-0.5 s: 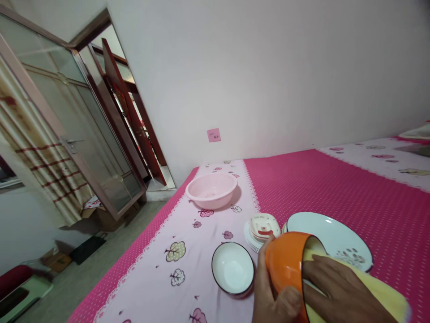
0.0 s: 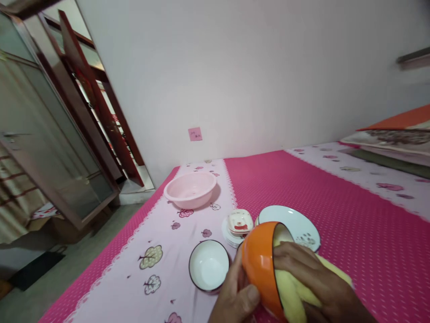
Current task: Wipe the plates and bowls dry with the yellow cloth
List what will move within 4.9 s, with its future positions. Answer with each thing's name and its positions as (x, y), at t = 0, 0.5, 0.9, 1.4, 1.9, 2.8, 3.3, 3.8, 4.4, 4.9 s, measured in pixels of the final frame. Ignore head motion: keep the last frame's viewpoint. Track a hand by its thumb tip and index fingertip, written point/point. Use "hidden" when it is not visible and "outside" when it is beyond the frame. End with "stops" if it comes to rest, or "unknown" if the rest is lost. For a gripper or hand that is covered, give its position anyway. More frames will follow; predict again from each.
orange bowl with white inside: (266, 262) (263, 263) (269, 261) (264, 260) (264, 261) (267, 257) (272, 259) (264, 260) (262, 261) (274, 266)
yellow cloth: (302, 289) (319, 275) (327, 270) (324, 272) (322, 270) (307, 283) (300, 285) (315, 274) (296, 291) (309, 285)
left hand: (257, 292)/(264, 241) (239, 262)/(266, 259) (281, 307)/(270, 242) (242, 263)/(261, 257) (276, 315)/(265, 245) (263, 281)/(265, 240) (270, 281)/(269, 237) (238, 251)/(266, 249) (258, 269)/(257, 237) (285, 293)/(259, 233)
right hand: (278, 282)/(262, 265) (270, 283)/(260, 292) (279, 277)/(266, 278) (275, 279)/(272, 297) (274, 279)/(271, 294) (281, 278)/(275, 292) (287, 273)/(278, 282) (267, 281)/(267, 302) (271, 276)/(267, 282) (278, 263)/(267, 257)

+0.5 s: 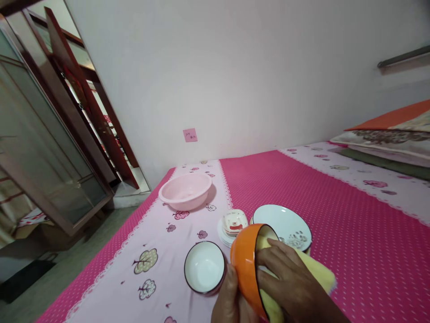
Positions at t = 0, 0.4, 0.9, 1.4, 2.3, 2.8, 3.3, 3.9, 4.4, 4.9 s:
orange bowl with white inside: (254, 263) (260, 260) (256, 260) (255, 261) (258, 257) (263, 259) (255, 260) (253, 261) (265, 265) (255, 262)
yellow cloth: (306, 272) (313, 266) (311, 268) (309, 266) (295, 280) (289, 282) (302, 271) (285, 289) (297, 282) (295, 266)
left hand: (231, 263)/(257, 259) (269, 305)/(262, 242) (235, 264)/(253, 257) (265, 314)/(257, 245) (254, 281)/(257, 240) (259, 281)/(260, 237) (230, 252)/(258, 249) (249, 269)/(249, 237) (274, 291)/(251, 233) (236, 249)/(260, 246)
right hand: (261, 283)/(252, 291) (269, 276)/(257, 277) (265, 278)/(263, 296) (265, 278)/(262, 293) (271, 277)/(265, 291) (277, 272)/(268, 281) (258, 280)/(258, 301) (261, 275)/(258, 281) (268, 262)/(259, 256) (258, 279)/(260, 303)

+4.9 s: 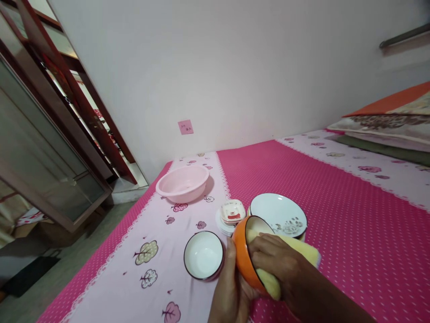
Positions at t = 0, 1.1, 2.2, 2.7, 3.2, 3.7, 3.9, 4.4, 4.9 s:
orange bowl with white inside: (251, 249) (261, 254) (247, 248) (271, 251) (254, 250) (256, 252) (254, 250) (267, 255) (251, 251)
yellow cloth: (290, 251) (295, 267) (287, 254) (306, 269) (299, 256) (286, 264) (293, 255) (300, 269) (291, 253)
left hand: (232, 238)/(256, 233) (281, 297)/(241, 219) (229, 248)/(247, 235) (283, 290)/(256, 222) (233, 244)/(259, 239) (256, 268)/(248, 222) (230, 240)/(251, 235) (284, 292)/(235, 220) (231, 242)/(254, 236)
right hand: (254, 265)/(255, 287) (265, 246)/(252, 237) (254, 268)/(254, 288) (273, 244)/(264, 247) (261, 259)/(264, 282) (261, 248)/(259, 256) (252, 263)/(255, 283) (267, 247)/(257, 233) (254, 262)/(257, 282)

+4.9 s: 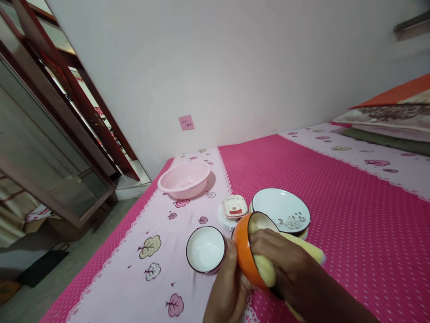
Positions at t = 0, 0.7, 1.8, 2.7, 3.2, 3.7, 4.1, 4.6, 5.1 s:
orange bowl with white inside: (253, 246) (255, 244) (257, 246) (236, 235) (238, 228) (256, 243) (239, 263) (253, 277) (258, 288)
yellow cloth: (294, 249) (295, 248) (284, 266) (265, 264) (255, 259) (294, 264) (278, 269) (268, 249) (268, 259)
left hand: (233, 237)/(256, 231) (231, 236)/(257, 234) (235, 235)/(252, 231) (220, 230)/(246, 218) (228, 233)/(249, 225) (222, 229)/(240, 220) (218, 231)/(224, 238) (215, 237)/(218, 259) (225, 239)/(226, 275)
right hand: (257, 257)/(259, 276) (258, 259)/(251, 273) (255, 252)/(255, 268) (262, 258)/(251, 233) (249, 252)/(251, 242) (278, 224)/(266, 232) (261, 232)/(250, 241) (267, 239)/(250, 235) (261, 257)/(251, 237)

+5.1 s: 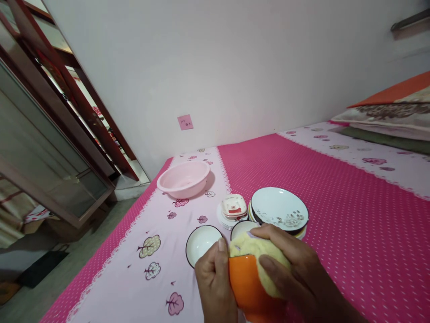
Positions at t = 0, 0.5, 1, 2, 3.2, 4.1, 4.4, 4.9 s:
orange bowl with white inside: (255, 285) (235, 272) (252, 282) (249, 272) (247, 270) (248, 275) (246, 270) (250, 278)
yellow cloth: (265, 257) (269, 257) (273, 257) (286, 258) (285, 256) (287, 255) (285, 256) (274, 254)
left hand: (224, 238)/(224, 273) (200, 240)/(207, 261) (215, 235)/(221, 261) unknown

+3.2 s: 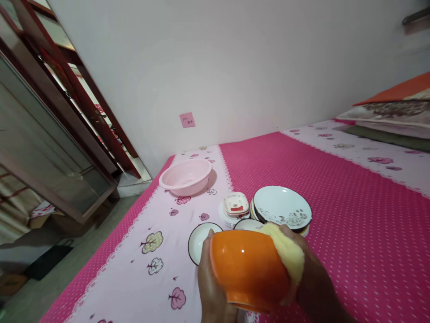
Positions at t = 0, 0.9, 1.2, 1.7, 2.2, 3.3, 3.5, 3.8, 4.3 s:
orange bowl with white inside: (250, 267) (251, 272) (249, 267) (253, 275) (243, 263) (248, 238) (245, 237) (241, 235) (228, 236)
yellow cloth: (289, 254) (291, 253) (289, 254) (277, 251) (283, 258) (284, 229) (293, 219) (275, 230) (259, 232)
right hand: (279, 223)/(264, 237) (277, 225)/(268, 242) (279, 222)/(266, 231) (263, 224)/(266, 247) (276, 225)/(259, 228) (284, 202)/(273, 205) (305, 197)/(289, 203) (275, 220)/(261, 208) (238, 260)/(238, 226)

